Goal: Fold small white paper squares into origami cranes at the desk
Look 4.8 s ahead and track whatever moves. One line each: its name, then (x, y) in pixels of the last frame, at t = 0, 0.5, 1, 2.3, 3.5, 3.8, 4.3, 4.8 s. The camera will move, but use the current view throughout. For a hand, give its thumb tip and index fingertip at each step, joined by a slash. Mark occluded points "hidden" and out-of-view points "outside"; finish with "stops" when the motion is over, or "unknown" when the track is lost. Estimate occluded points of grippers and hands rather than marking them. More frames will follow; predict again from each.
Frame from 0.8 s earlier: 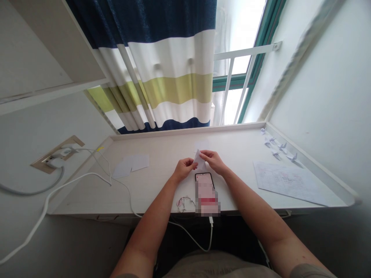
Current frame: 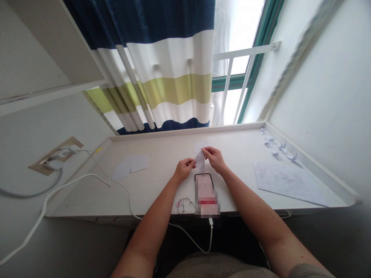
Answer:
small white paper square: (200, 161) (201, 161) (200, 161) (192, 157) (194, 158) (194, 158) (194, 160) (196, 162)
right hand: (202, 149)/(201, 152) (203, 149)/(203, 153) (203, 148)/(203, 151) (195, 158)/(196, 160) (195, 160)/(194, 160) (195, 160)/(194, 161) (197, 159)/(197, 162) (200, 154)/(202, 159)

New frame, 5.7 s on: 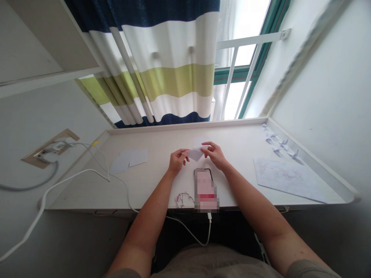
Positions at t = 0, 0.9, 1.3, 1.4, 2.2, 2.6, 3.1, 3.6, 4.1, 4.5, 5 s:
left hand: (189, 151)/(191, 151) (190, 152)/(185, 146) (193, 154)/(193, 150) (194, 154)/(193, 150) (194, 154)/(194, 153) (194, 154)/(194, 153) (195, 154)/(194, 154) (194, 154)/(192, 154) stops
right hand: (201, 148)/(201, 146) (200, 149)/(202, 142) (198, 151)/(198, 149) (197, 152)/(197, 149) (196, 153)/(195, 150) (194, 156)/(193, 153) (195, 154)/(195, 156) (197, 152)/(198, 155) (200, 148)/(200, 150) stops

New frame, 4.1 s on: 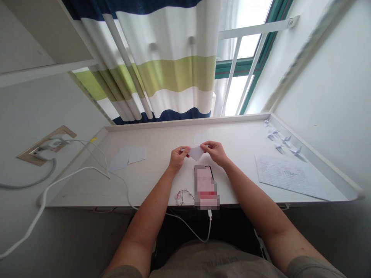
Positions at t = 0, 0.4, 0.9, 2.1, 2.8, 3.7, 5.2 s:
left hand: (191, 148)/(191, 149) (190, 147)/(191, 149) (191, 148)/(191, 149) (194, 148)/(192, 148) (195, 150)/(195, 151) (192, 147)/(193, 150) (181, 141)/(191, 148)
right hand: (200, 145)/(200, 147) (200, 146)/(200, 147) (200, 147)/(200, 148) (199, 146)/(200, 150) (197, 150)/(197, 153) (197, 149)/(197, 153) (199, 146)/(204, 155)

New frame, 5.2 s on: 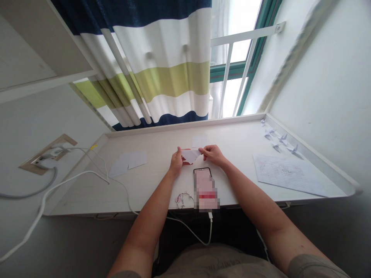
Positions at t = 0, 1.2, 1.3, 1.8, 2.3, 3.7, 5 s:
left hand: (180, 145)/(190, 151) (186, 147)/(187, 147) (187, 148)/(186, 146) (189, 149)/(185, 148) stops
right hand: (198, 149)/(202, 157) (200, 145)/(202, 152) (200, 146)/(201, 153) (199, 146)/(201, 153) (194, 155)/(196, 155) (196, 151)/(196, 151) (199, 147)/(199, 143)

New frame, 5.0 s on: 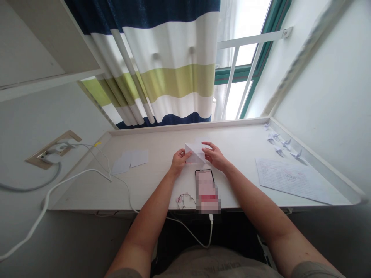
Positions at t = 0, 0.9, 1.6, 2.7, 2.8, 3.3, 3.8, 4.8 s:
right hand: (202, 149)/(201, 144) (201, 151)/(202, 145) (200, 152)/(199, 149) (200, 154)/(198, 148) (200, 153)/(198, 149) (199, 155)/(198, 151) (198, 154)/(198, 154) (198, 152)/(199, 155)

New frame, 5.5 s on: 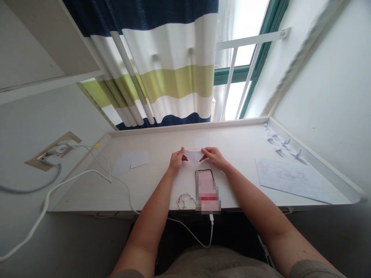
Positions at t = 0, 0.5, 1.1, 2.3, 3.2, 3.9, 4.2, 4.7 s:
small white paper square: (194, 156) (195, 158) (195, 158) (196, 150) (196, 157) (200, 163) (201, 159) (197, 152)
left hand: (185, 146)/(189, 153) (187, 148)/(190, 156) (198, 157)/(197, 155) (195, 153)/(194, 157) (195, 154)/(194, 158) (199, 159)/(196, 164) (199, 157)/(196, 162) (194, 152)/(192, 157)
right hand: (201, 149)/(200, 156) (203, 146)/(200, 150) (198, 152)/(197, 157) (198, 150)/(199, 155) (197, 153)/(199, 160) (198, 151)/(203, 161) (202, 146)/(205, 156) (200, 148)/(202, 147)

